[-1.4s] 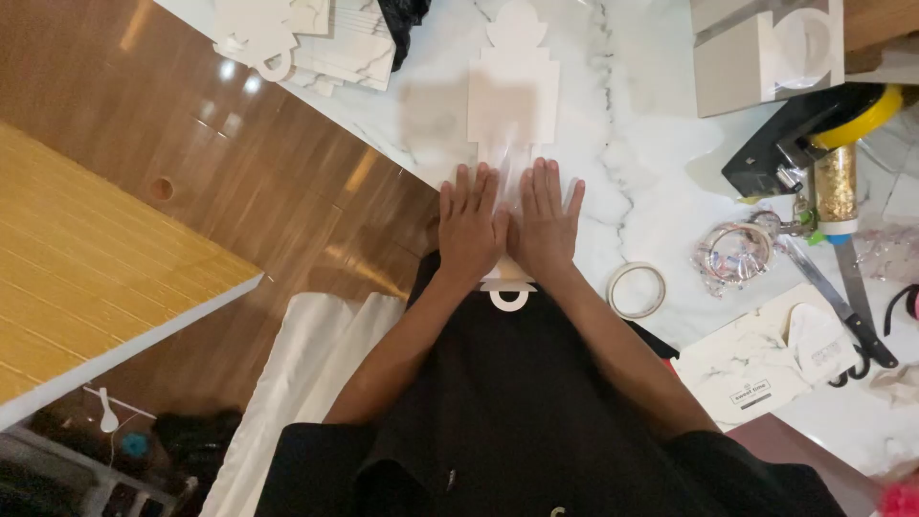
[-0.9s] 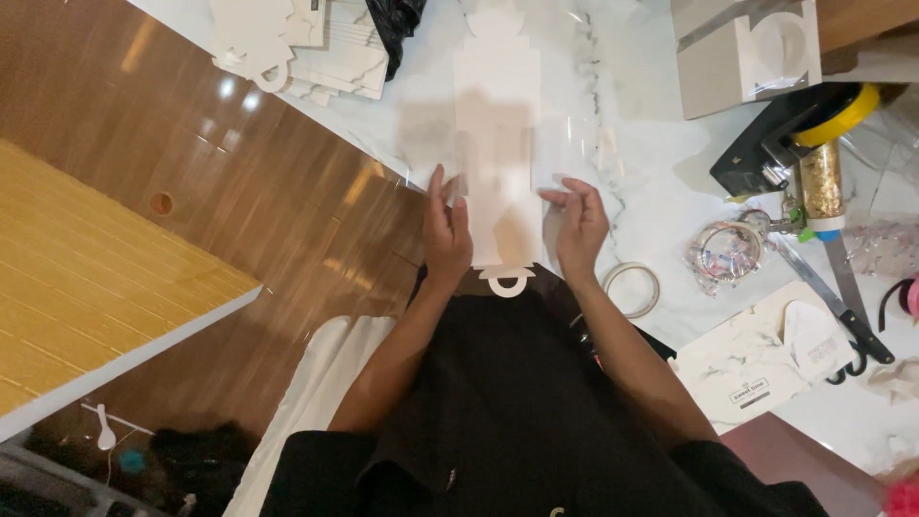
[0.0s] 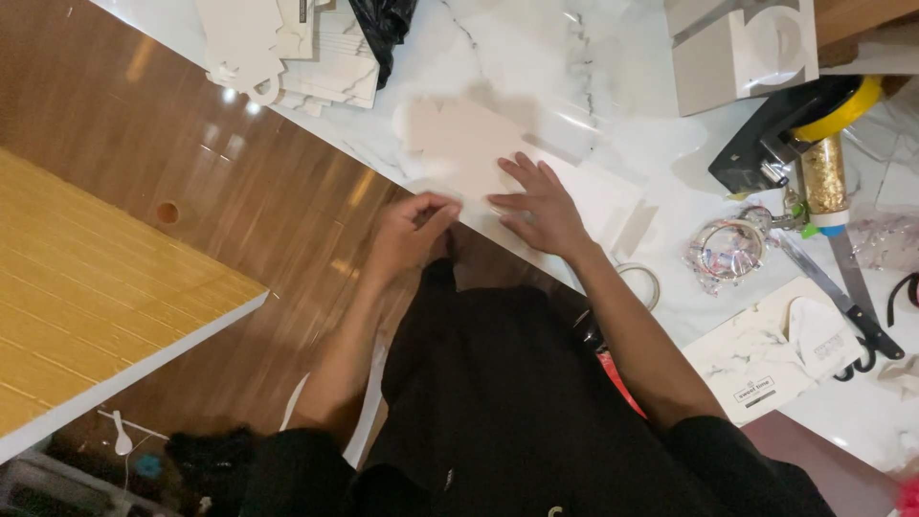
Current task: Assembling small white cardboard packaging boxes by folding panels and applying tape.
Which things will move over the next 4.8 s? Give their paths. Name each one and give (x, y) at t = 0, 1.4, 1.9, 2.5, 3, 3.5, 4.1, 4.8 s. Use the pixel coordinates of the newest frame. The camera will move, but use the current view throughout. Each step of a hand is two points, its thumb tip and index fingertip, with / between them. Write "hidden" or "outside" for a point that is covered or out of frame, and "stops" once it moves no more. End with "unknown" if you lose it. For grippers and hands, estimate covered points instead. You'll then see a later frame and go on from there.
white cardboard handle box with clear sides: (520, 180) (539, 187) (541, 185) (542, 189) (540, 190) (549, 188) (553, 200) (549, 199)
left hand: (454, 213)/(456, 209) (456, 193)/(419, 139) (441, 184)/(446, 166) (443, 206)/(426, 169) (423, 222)/(425, 213) (474, 230)/(458, 197) (487, 212)/(464, 198) (476, 217)/(459, 181)
right hand: (503, 222)/(492, 193) (497, 227)/(497, 180) (496, 227)/(492, 151) (498, 229)/(495, 180) (469, 220)/(459, 182) (475, 225)/(472, 143) (493, 203)/(491, 189) (488, 211)/(475, 184)

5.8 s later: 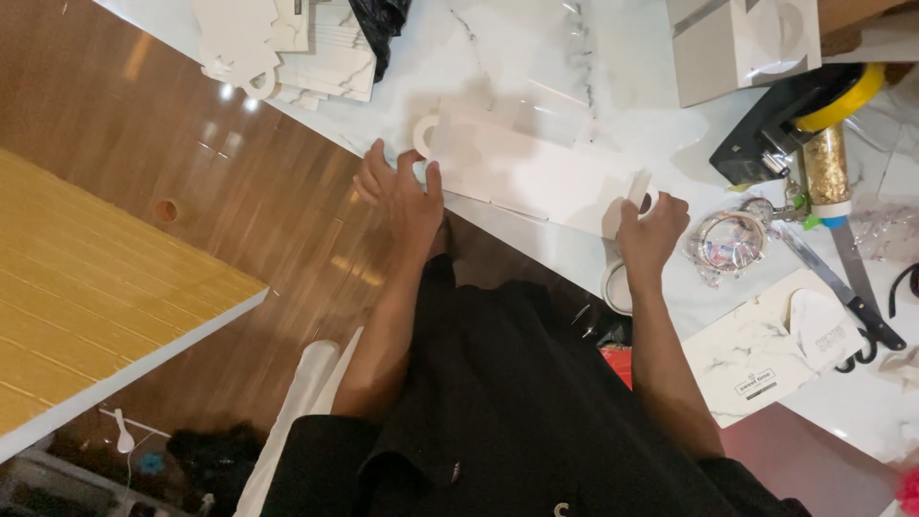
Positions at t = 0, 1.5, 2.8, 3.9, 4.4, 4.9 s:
white cardboard handle box with clear sides: (528, 175) (542, 158) (564, 156) (561, 150) (533, 162) (531, 174)
left hand: (438, 167)/(415, 155) (474, 166)/(493, 111) (479, 185)/(468, 151) (560, 163)/(543, 150) (512, 160)/(503, 156) (522, 172)/(512, 168)
right hand: (624, 207)/(651, 198) (608, 204)/(606, 153) (635, 201)/(663, 171) (566, 205)/(584, 164) (630, 159)/(659, 136) (626, 162)/(663, 154)

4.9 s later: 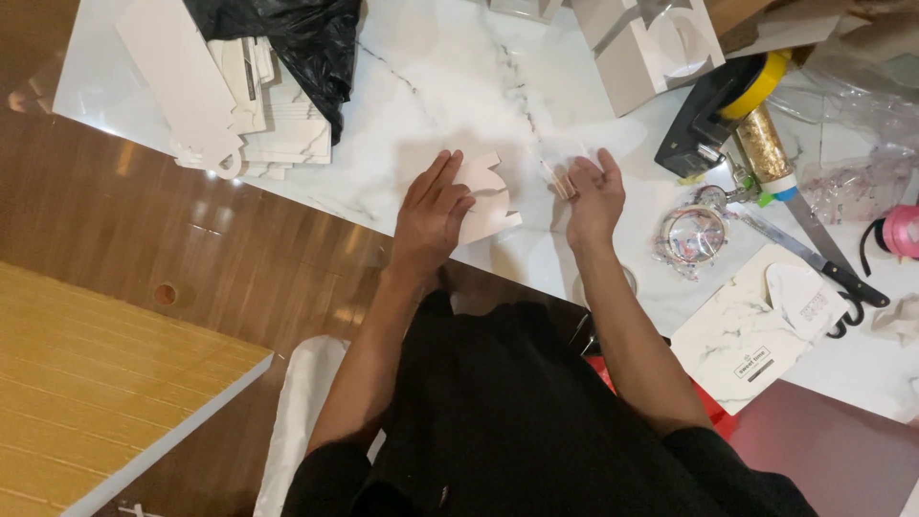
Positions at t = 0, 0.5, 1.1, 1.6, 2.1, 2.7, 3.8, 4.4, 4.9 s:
white cardboard handle box with clear sides: (481, 197) (487, 188) (487, 193) (487, 193) (500, 197) (502, 205) (492, 212) (490, 219) (494, 224)
left hand: (472, 196)/(462, 194) (483, 196)/(473, 192) (493, 212)/(484, 186) (482, 205)/(464, 190) (443, 212)/(448, 200) (484, 207)/(480, 203) (472, 211)/(474, 188) (382, 229)/(366, 224) (470, 236)/(467, 218)
right hand: (576, 170)/(611, 156) (506, 213)/(504, 184) (499, 199)/(501, 190) (504, 196)/(505, 191) (520, 199)/(521, 193) (496, 257)/(538, 160) (497, 219)/(498, 207) (505, 221)/(508, 216) (502, 223)/(504, 218)

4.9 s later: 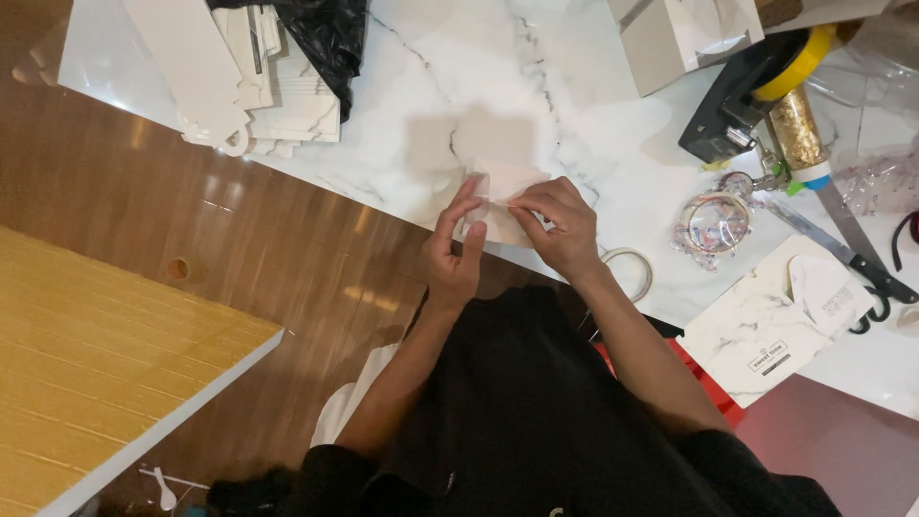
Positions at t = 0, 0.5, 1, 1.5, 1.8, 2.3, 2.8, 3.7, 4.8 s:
left hand: (480, 220)/(477, 202) (497, 216)/(450, 168) (500, 214)/(494, 191) (506, 205)/(496, 196) (509, 205)/(504, 196) (508, 203)/(494, 174) (485, 198)/(477, 176) (484, 195)/(472, 165) (512, 213)/(513, 206)
right hand: (513, 207)/(516, 202) (510, 210)/(511, 204) (512, 208)/(511, 200) (529, 198)/(536, 200) (536, 196)/(546, 202) (514, 214)/(519, 198) (512, 213)/(517, 208) (517, 199)/(522, 196) (530, 174)/(534, 177)

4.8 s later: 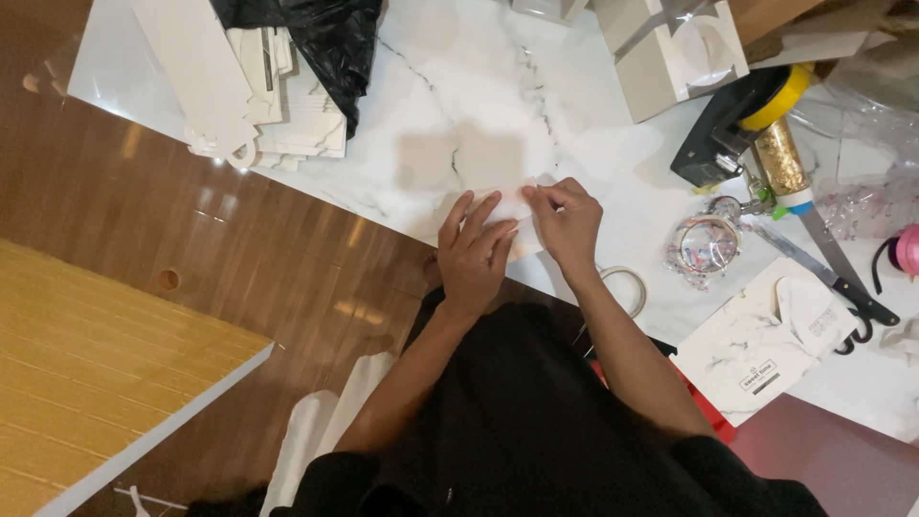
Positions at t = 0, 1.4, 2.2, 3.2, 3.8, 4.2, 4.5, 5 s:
left hand: (512, 230)/(513, 223) (507, 232)/(511, 223) (480, 202)/(469, 217) (486, 242)/(467, 259) (481, 235)/(470, 254) (480, 227)/(470, 250) (480, 223)/(476, 244) (492, 233)/(479, 206)
right hand: (529, 193)/(532, 195) (530, 206)/(534, 171) (504, 236)/(503, 227) (508, 227)/(507, 219) (507, 226)/(509, 220) (509, 225)/(508, 217) (510, 223)/(510, 217) (519, 226)/(518, 215)

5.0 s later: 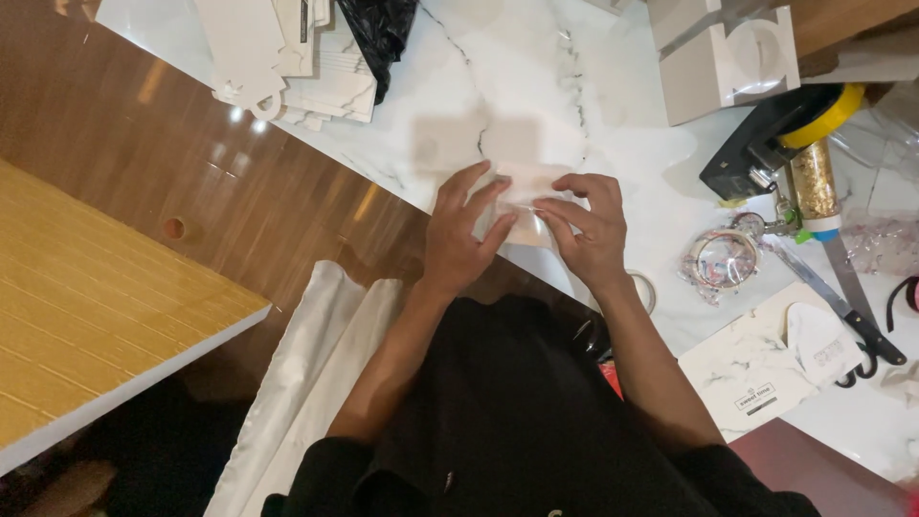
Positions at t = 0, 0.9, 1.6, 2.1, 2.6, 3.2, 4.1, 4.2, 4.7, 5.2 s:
white cardboard handle box with clear sides: (528, 205) (521, 198) (516, 206) (520, 214) (597, 90) (620, 39) stops
flat white cardboard box blank: (241, 43) (241, 43) (241, 43) (241, 43) (241, 43) (241, 43) outside outside outside outside
left hand: (511, 215)/(501, 186) (510, 203)/(506, 196) (517, 210)/(512, 204) (519, 217)/(510, 205) (465, 226)/(463, 218) (495, 250)/(493, 247) (271, 30)/(222, 39) (256, 36)/(241, 45) (313, 57)/(282, 84) (233, 58)/(205, 13)
right hand: (538, 213)/(540, 200) (551, 201)/(555, 207) (539, 204)/(556, 203) (534, 223)/(537, 209) (634, 83)/(642, 78) (609, 154)/(625, 117) (559, 208)/(567, 181) stops

